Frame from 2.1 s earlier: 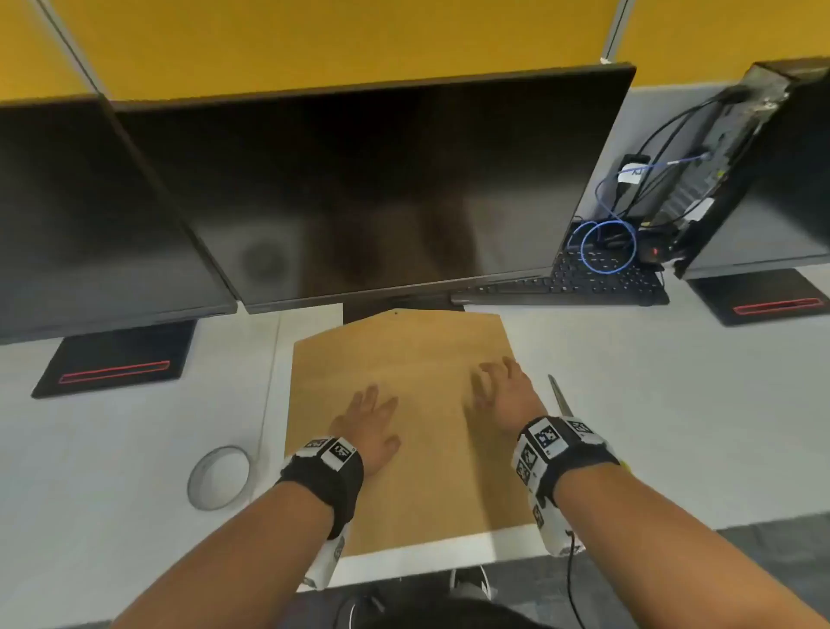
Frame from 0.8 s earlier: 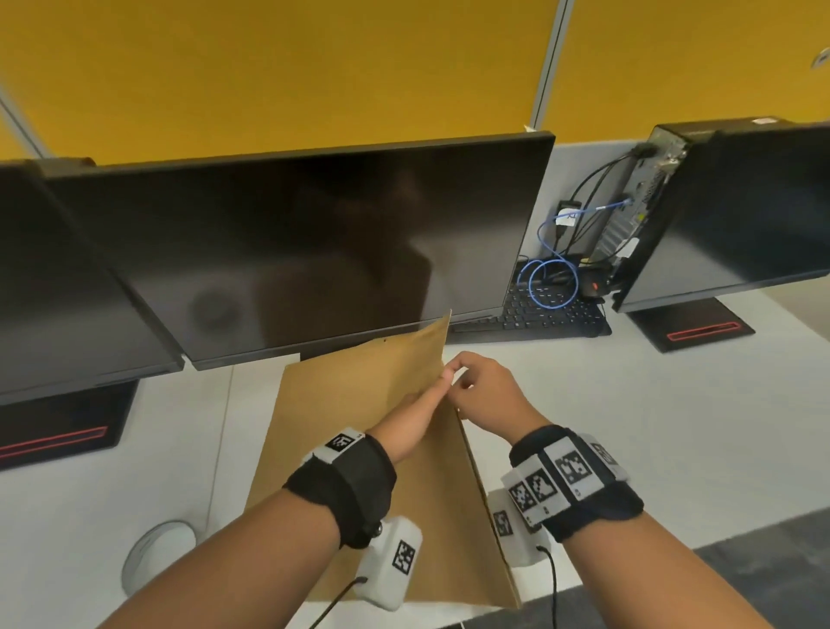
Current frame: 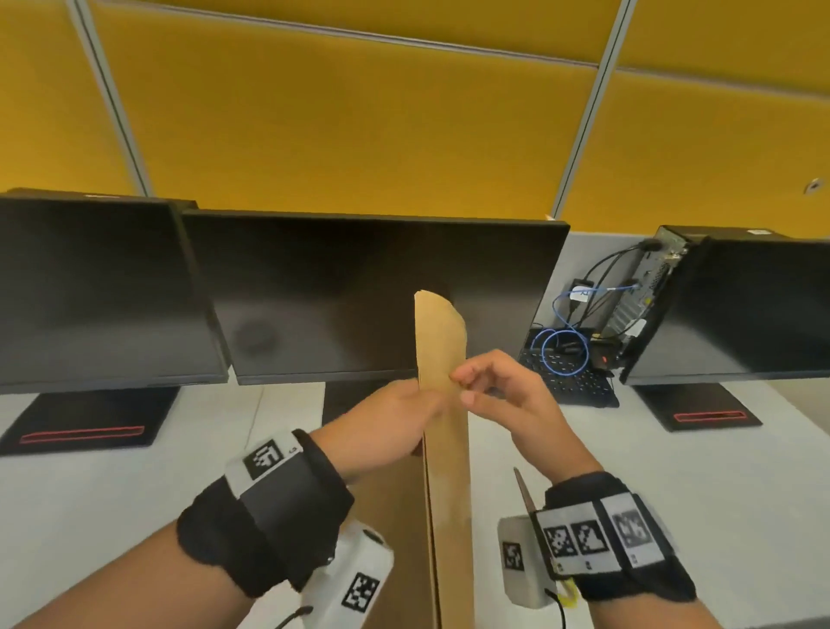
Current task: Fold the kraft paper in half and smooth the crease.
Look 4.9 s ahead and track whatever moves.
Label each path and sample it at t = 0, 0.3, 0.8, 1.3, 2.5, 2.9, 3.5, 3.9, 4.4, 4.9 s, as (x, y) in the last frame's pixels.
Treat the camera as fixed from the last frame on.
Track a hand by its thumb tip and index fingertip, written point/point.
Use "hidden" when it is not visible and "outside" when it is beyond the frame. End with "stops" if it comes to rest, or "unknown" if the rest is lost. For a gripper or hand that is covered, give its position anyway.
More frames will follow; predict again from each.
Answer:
brown kraft paper envelope: (438, 480) (448, 466) (437, 433) (429, 403) (369, 473) (382, 524) (383, 537) (391, 532) stops
roll of transparent tape: (168, 559) (168, 559) (168, 559) (168, 559) (168, 559) (168, 559) (168, 559) (168, 559) (168, 559) (192, 542)
left hand: (446, 392)/(459, 416) (437, 369)/(467, 393) (359, 356)/(373, 348) (330, 352)/(308, 321) (267, 391)/(272, 386) (269, 446)/(284, 433) (326, 504)/(324, 470) (342, 506)/(324, 473) (223, 541)/(204, 496) (229, 542)/(243, 513)
right hand: (461, 392)/(454, 380) (484, 308)/(492, 267) (477, 261)/(482, 260) (425, 290)/(426, 289) (472, 404)/(475, 382) (470, 460)/(472, 435) (463, 493)/(446, 481) (395, 509)/(386, 483) (381, 506)/(368, 489) (371, 513)/(355, 507)

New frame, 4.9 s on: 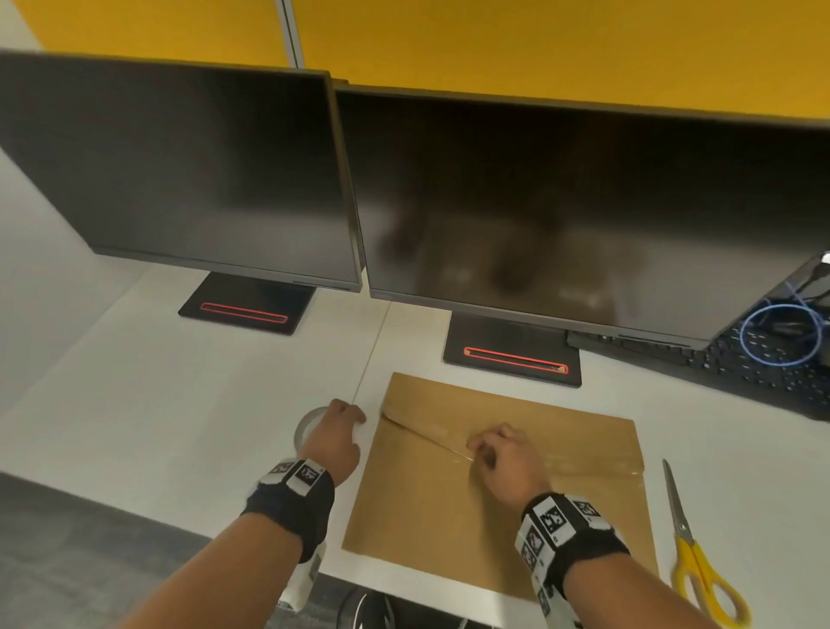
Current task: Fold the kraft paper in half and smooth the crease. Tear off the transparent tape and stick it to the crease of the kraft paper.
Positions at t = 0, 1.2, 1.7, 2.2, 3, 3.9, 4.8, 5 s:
roll of transparent tape: (319, 432) (502, 414) (510, 411) (499, 418) (495, 414) (511, 472) (492, 466) (491, 466)
left hand: (349, 443)/(362, 420) (473, 373)/(476, 378) (455, 360)/(460, 365) (460, 369)/(459, 367) (411, 375)/(409, 369) (396, 419)/(391, 418) (391, 417)/(389, 418) (392, 417)/(382, 414)
right hand: (483, 458)/(467, 447) (483, 433)/(482, 425) (491, 399)/(513, 439) (490, 411)/(495, 423) (481, 408)/(498, 437) (490, 447)/(505, 454) (491, 441)/(495, 441) (486, 442)/(493, 441)

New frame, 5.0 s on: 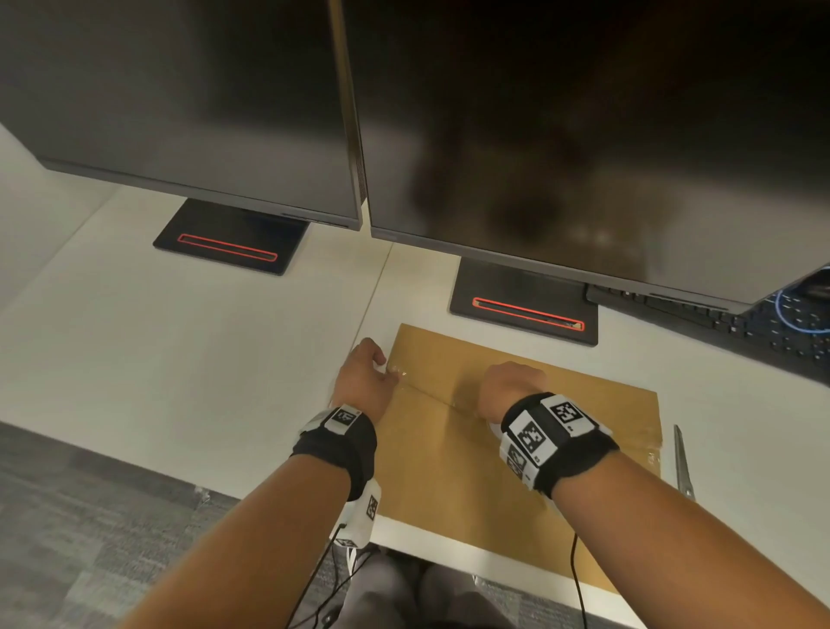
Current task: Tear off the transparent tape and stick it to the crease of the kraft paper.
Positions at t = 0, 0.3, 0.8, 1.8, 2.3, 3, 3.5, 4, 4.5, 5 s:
roll of transparent tape: (498, 427) (497, 426) (502, 427) (540, 436) (552, 446) (562, 450) (557, 453) (566, 452) (558, 455) (578, 437)
left hand: (393, 369)/(382, 366) (394, 370)/(386, 373) (419, 380)/(407, 367) (434, 384)/(411, 363) (458, 393)/(436, 376) (476, 399)/(457, 385) (490, 405)/(468, 385) (509, 419)/(484, 404) (517, 428)/(484, 400) (520, 428)/(485, 399)
right hand: (493, 400)/(500, 398) (490, 400)/(498, 397) (495, 401)/(502, 401) (521, 408)/(540, 440) (518, 423)/(551, 443) (544, 421)/(557, 446) (548, 427)/(554, 439) (537, 422)/(557, 445) (538, 428)/(553, 440) (563, 428)/(569, 415)

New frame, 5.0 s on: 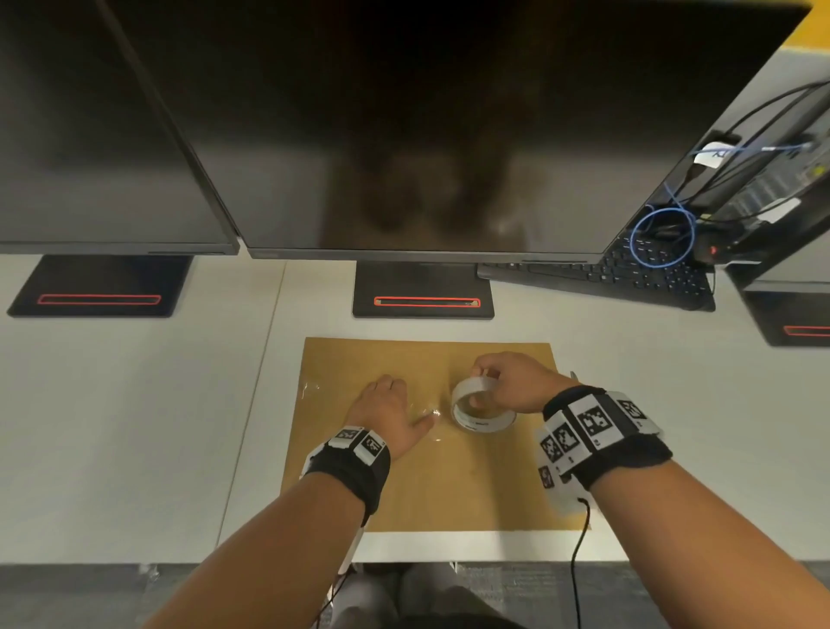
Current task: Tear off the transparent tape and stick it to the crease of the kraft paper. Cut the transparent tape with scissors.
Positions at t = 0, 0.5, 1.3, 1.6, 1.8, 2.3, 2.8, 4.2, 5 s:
roll of transparent tape: (482, 405) (470, 400) (463, 379) (458, 377) (473, 375) (455, 372) (482, 371) (462, 377) (451, 376)
yellow-handled scissors: (575, 377) hidden hidden hidden hidden (595, 436) (576, 378) (518, 396) (511, 435)
left hand: (436, 411)/(402, 392) (434, 411)/(399, 391) (418, 402)/(401, 399) (419, 389)/(412, 376) (474, 390)/(479, 357) (482, 408)/(493, 376) (512, 345)/(504, 330) (461, 332)/(457, 336) (445, 356)/(431, 349)
right hand: (467, 401)/(472, 387) (467, 376)/(437, 379) (464, 359)/(446, 351) (467, 361)/(455, 348) (485, 358)/(490, 338) (582, 402)/(592, 395) (550, 377)/(548, 372) (539, 420)/(513, 393) (530, 454)/(500, 424)

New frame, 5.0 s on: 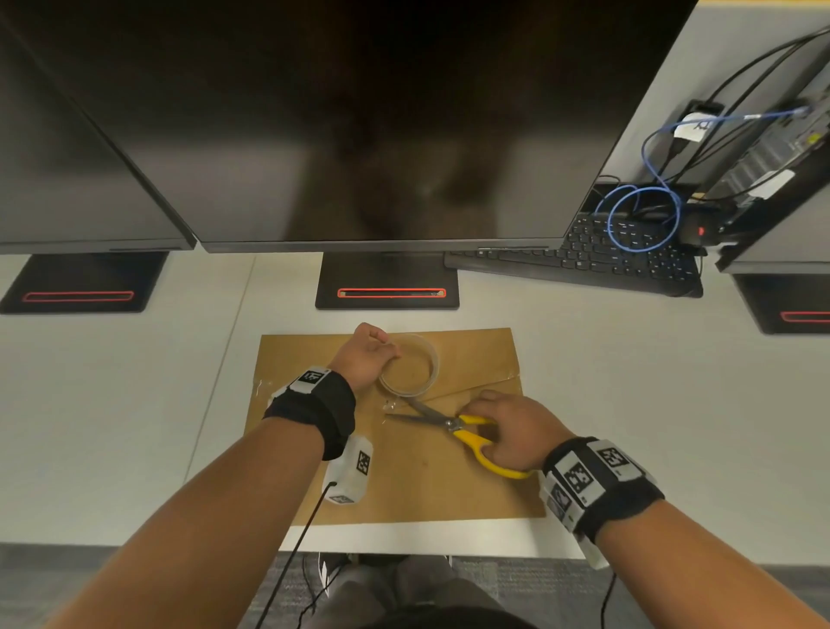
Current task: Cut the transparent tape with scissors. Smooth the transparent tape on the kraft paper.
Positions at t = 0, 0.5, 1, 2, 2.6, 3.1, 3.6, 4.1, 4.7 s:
roll of transparent tape: (407, 367) (409, 368) (400, 339) (381, 350) (377, 351) (377, 351) (377, 351) (381, 347) (367, 341)
yellow-handled scissors: (459, 427) (450, 419) (450, 417) (553, 389) (570, 397) stops
left hand: (401, 346)/(389, 339) (399, 343)/(393, 344) (382, 332)/(388, 341) (363, 334)/(357, 343) (354, 427)/(368, 408) (329, 425)/(304, 370) (323, 419)/(285, 366) (330, 395)/(322, 348) (358, 346)/(372, 313)
right hand: (481, 446)/(457, 415) (473, 433)/(447, 405) (476, 426)/(448, 410) (575, 400)/(558, 384) (379, 428)/(366, 408) (377, 417)/(386, 434) (384, 422)/(383, 430) (416, 378)/(392, 364) (381, 359)/(379, 345)

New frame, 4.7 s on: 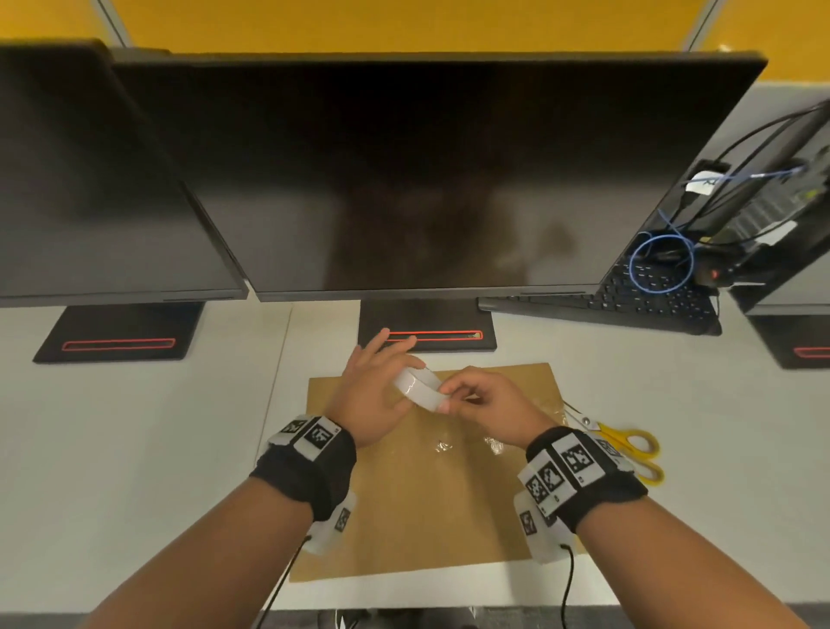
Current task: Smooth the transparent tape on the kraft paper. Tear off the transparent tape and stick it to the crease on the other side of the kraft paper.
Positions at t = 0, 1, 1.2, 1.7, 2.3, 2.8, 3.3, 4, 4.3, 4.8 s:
roll of transparent tape: (423, 389) (465, 403) (453, 401) (487, 417) (457, 441) (433, 452) hidden hidden hidden hidden
left hand: (413, 394)/(425, 360) (482, 411)/(467, 416) (477, 395)/(456, 409) (500, 394)/(479, 424) (473, 420)/(452, 434) (450, 435)/(431, 449) (444, 429)/(434, 435) (443, 432)/(434, 443) (439, 433)/(431, 443) (437, 433)/(427, 442)
right hand: (438, 406)/(437, 393) (490, 388)/(488, 392) (508, 383)/(503, 387) (561, 394)/(563, 399) (558, 414)/(559, 422) (540, 421)/(537, 427) (535, 420)/(535, 431) (533, 414)/(531, 419) (532, 420)/(528, 426) (529, 415)/(527, 417)

